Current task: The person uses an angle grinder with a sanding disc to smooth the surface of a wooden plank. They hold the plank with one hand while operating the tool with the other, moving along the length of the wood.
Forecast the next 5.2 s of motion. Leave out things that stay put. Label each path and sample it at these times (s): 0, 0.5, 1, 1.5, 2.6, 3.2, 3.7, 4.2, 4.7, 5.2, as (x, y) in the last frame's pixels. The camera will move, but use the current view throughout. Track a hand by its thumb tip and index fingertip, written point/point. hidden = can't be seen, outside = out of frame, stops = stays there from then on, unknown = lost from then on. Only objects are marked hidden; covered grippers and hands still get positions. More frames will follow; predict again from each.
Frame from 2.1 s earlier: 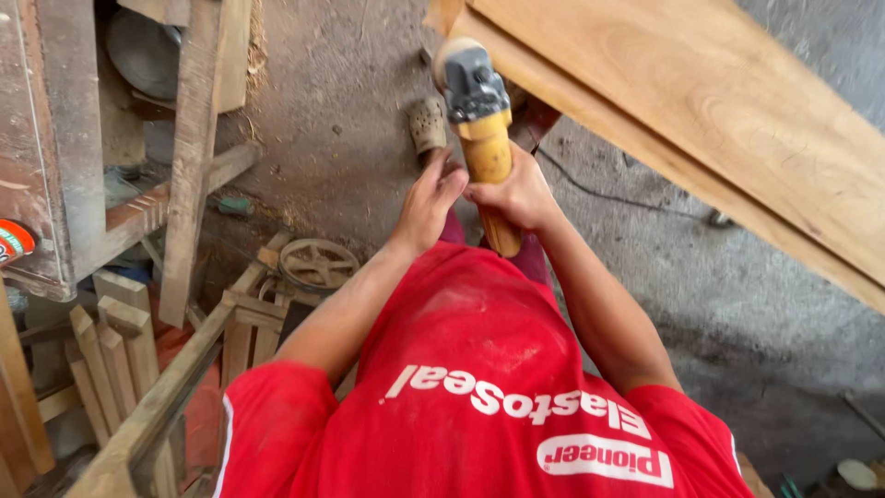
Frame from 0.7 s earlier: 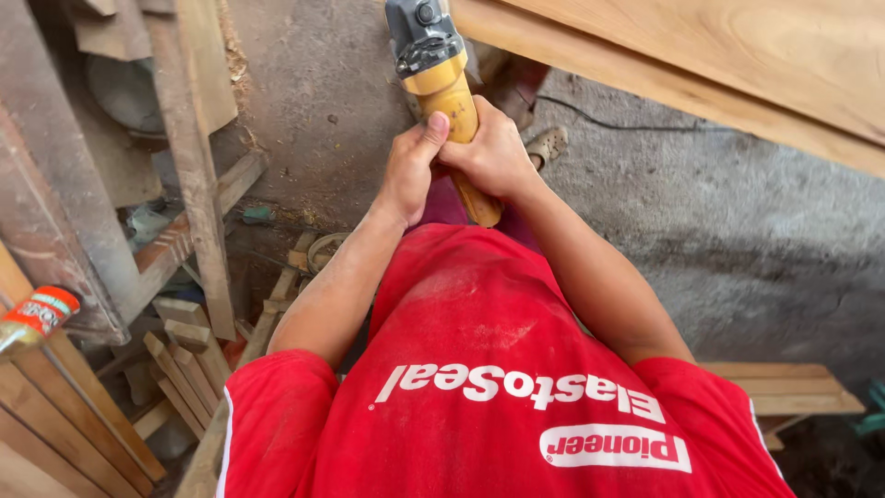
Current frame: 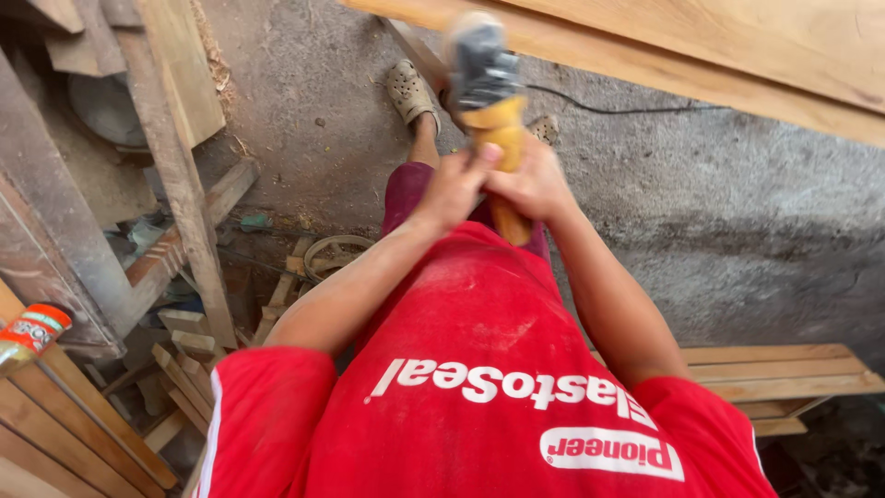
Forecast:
yellow angle grinder with sanding disc: (494, 122) (589, 128) (513, 101) (675, 145) (604, 126) (629, 135) (651, 140) (666, 140) (574, 123) (604, 138)
left hand: (493, 148)/(499, 140) (585, 149)/(579, 151) (518, 130)/(520, 122) (670, 162)/(634, 162) outside outside outside outside (556, 160)/(546, 145) (606, 158)/(594, 164)
right hand: (480, 170)/(492, 144) (566, 164)/(570, 146) (507, 148)/(519, 129) (643, 171)/(640, 156) (586, 161)/(597, 145) (607, 160)/(611, 141) (623, 163)/(626, 142) (639, 168)/(638, 155) (557, 169)/(560, 147) (586, 175)/(595, 154)

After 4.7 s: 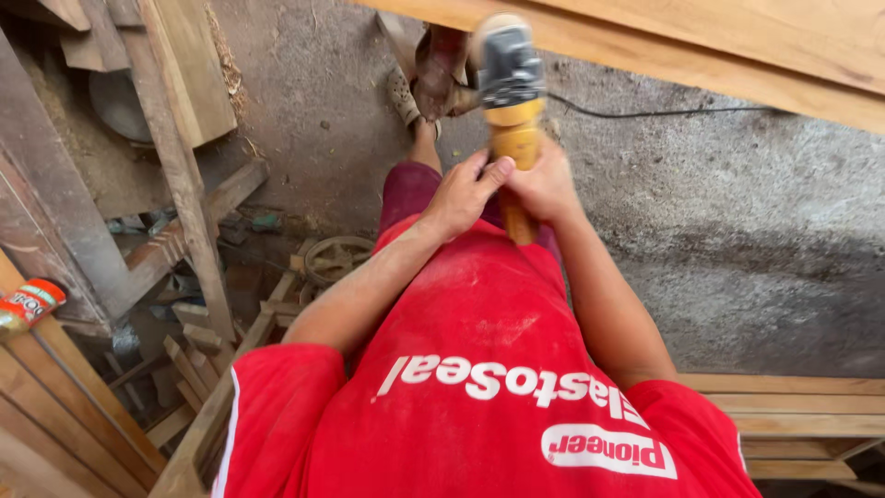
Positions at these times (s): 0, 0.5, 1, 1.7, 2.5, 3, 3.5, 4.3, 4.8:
yellow angle grinder with sanding disc: (514, 125) (545, 139) (574, 141) (633, 162) (564, 175) (527, 174) (510, 170) (585, 165) (421, 121)
left hand: (496, 162)/(495, 148) (542, 159)/(545, 167) (570, 158)/(562, 169) (630, 179)/(611, 186) (562, 192)/(564, 193) (523, 191)/(537, 188) (510, 182)/(526, 182) (584, 180)/(577, 185) (420, 139)/(451, 150)
right hand: (493, 170)/(503, 149) (524, 177)/(540, 156) (550, 177)/(556, 156) (603, 193)/(600, 178) (544, 212)/(548, 192) (510, 212)/(519, 187) (498, 206)/(507, 179) (556, 202)/(559, 180) (421, 165)/(439, 142)

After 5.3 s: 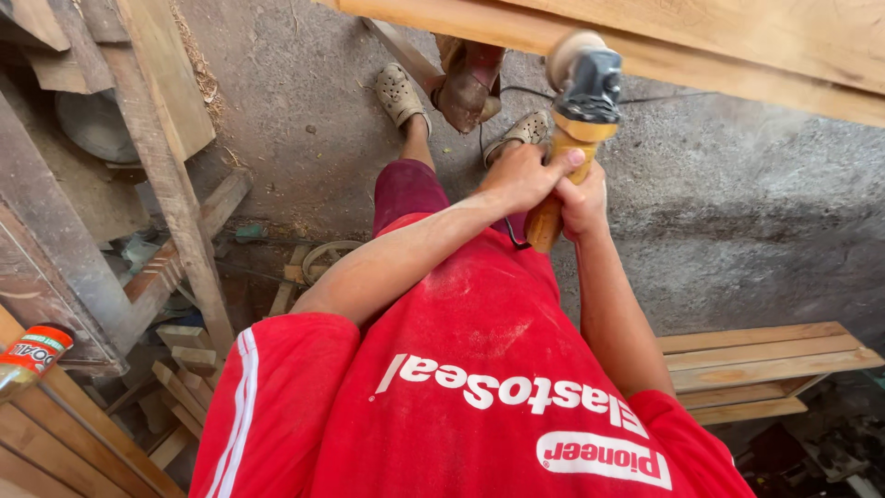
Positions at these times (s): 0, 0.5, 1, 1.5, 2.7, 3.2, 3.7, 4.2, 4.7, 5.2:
yellow angle grinder with sanding disc: (577, 136) (525, 111) (682, 171) (647, 185) (498, 186) (499, 201) (462, 192) (433, 178) (443, 162) (584, 153)
left hand: (571, 152)/(550, 161) (494, 123)/(475, 114) (460, 8)/outside (436, 12)/outside (489, 220)/(475, 191) (498, 221)/(506, 208) (463, 212)/(483, 210) (430, 187)/(461, 180) (437, 182)/(445, 168) (438, 94)/(408, 27)
right hand: (545, 170)/(543, 149) (503, 152)/(517, 130) (647, 188)/(640, 178) (627, 213)/(627, 196) (496, 236)/(498, 209) (484, 239)/(494, 219) (462, 227)/(472, 208) (436, 203)/(443, 184) (433, 193)/(439, 179) (553, 175)/(556, 167)

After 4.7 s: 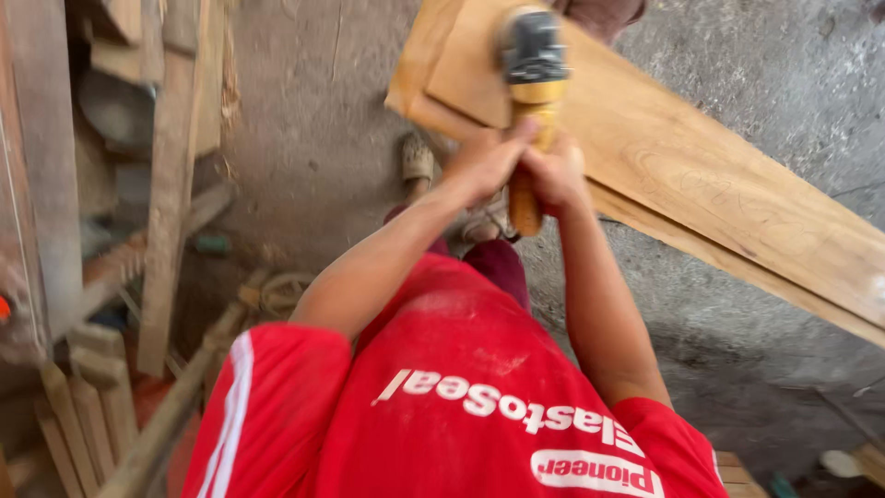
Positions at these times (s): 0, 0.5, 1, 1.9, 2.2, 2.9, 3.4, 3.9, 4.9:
yellow angle grinder with sanding disc: (534, 105) (663, 141) (717, 197) (678, 215) (632, 202) (645, 237) (665, 273) (638, 230) (661, 264)
left hand: (535, 114)/(525, 121) (544, 41)/outside (552, 16)/outside outside outside (585, 3)/outside outside outside (623, 12)/outside
right hand: (514, 135)/(514, 130) (632, 153)/(629, 152) (698, 203)/(686, 200) (664, 218)/(652, 215) (620, 211)/(610, 200) (633, 244)/(624, 236) (662, 276)/(643, 264) (630, 243)/(620, 232) (652, 275)/(643, 261)

